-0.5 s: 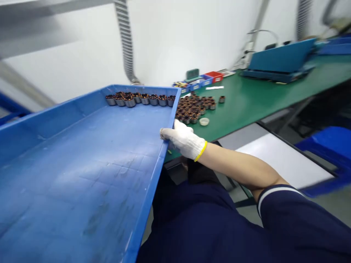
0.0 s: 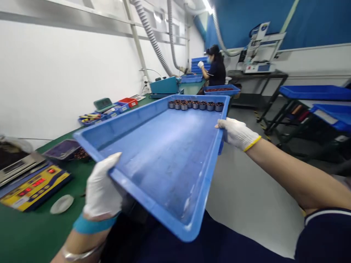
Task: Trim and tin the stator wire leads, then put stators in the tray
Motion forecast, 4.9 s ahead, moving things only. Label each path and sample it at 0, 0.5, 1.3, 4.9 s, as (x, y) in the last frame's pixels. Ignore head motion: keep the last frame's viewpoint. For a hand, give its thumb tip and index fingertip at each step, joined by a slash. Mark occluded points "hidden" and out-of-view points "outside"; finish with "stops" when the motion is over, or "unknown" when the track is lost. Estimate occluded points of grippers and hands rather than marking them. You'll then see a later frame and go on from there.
blue plastic tray with a row of stators: (165, 150) (211, 157) (212, 165) (202, 148)
right hand: (215, 125)/(218, 123) (245, 139)/(247, 140) (232, 145)/(234, 148) unknown

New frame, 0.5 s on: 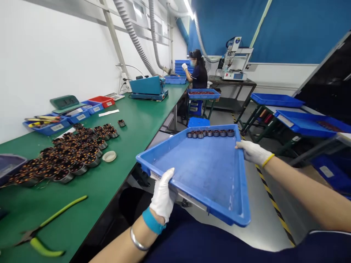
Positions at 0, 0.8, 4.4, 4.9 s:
blue plastic tray with a row of stators: (200, 167) (201, 168) (179, 153) (162, 157)
left hand: (174, 168)/(170, 164) (173, 174)/(172, 173) (161, 158)/(159, 160) outside
right hand: (233, 147)/(235, 147) (218, 150)/(220, 154) unknown

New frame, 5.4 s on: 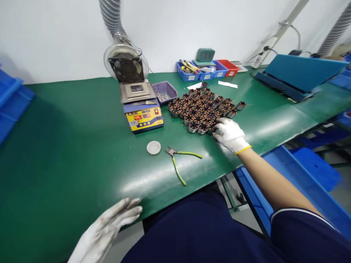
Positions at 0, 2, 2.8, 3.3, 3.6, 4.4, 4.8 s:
copper-wound stator: (218, 126) (154, 156) (167, 151) (169, 154) (169, 150) (162, 142) (159, 141)
right hand: (214, 134)/(215, 129) (166, 157)/(156, 155) (169, 156)/(160, 141) (172, 154)/(160, 141) (171, 153)/(161, 138) (166, 146)/(158, 138) (164, 146)/(154, 136)

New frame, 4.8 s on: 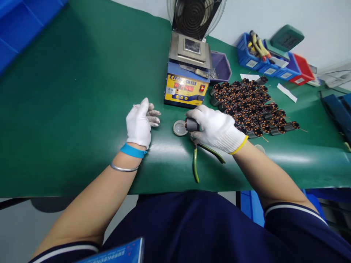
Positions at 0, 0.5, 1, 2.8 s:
copper-wound stator: (192, 124) (191, 126) (209, 11) hidden
left hand: (150, 94)/(150, 107) (155, 96)/(154, 107) (161, 99)/(156, 104) unknown
right hand: (195, 131)/(188, 115) (188, 122)/(187, 123) (202, 7)/(203, 7) unknown

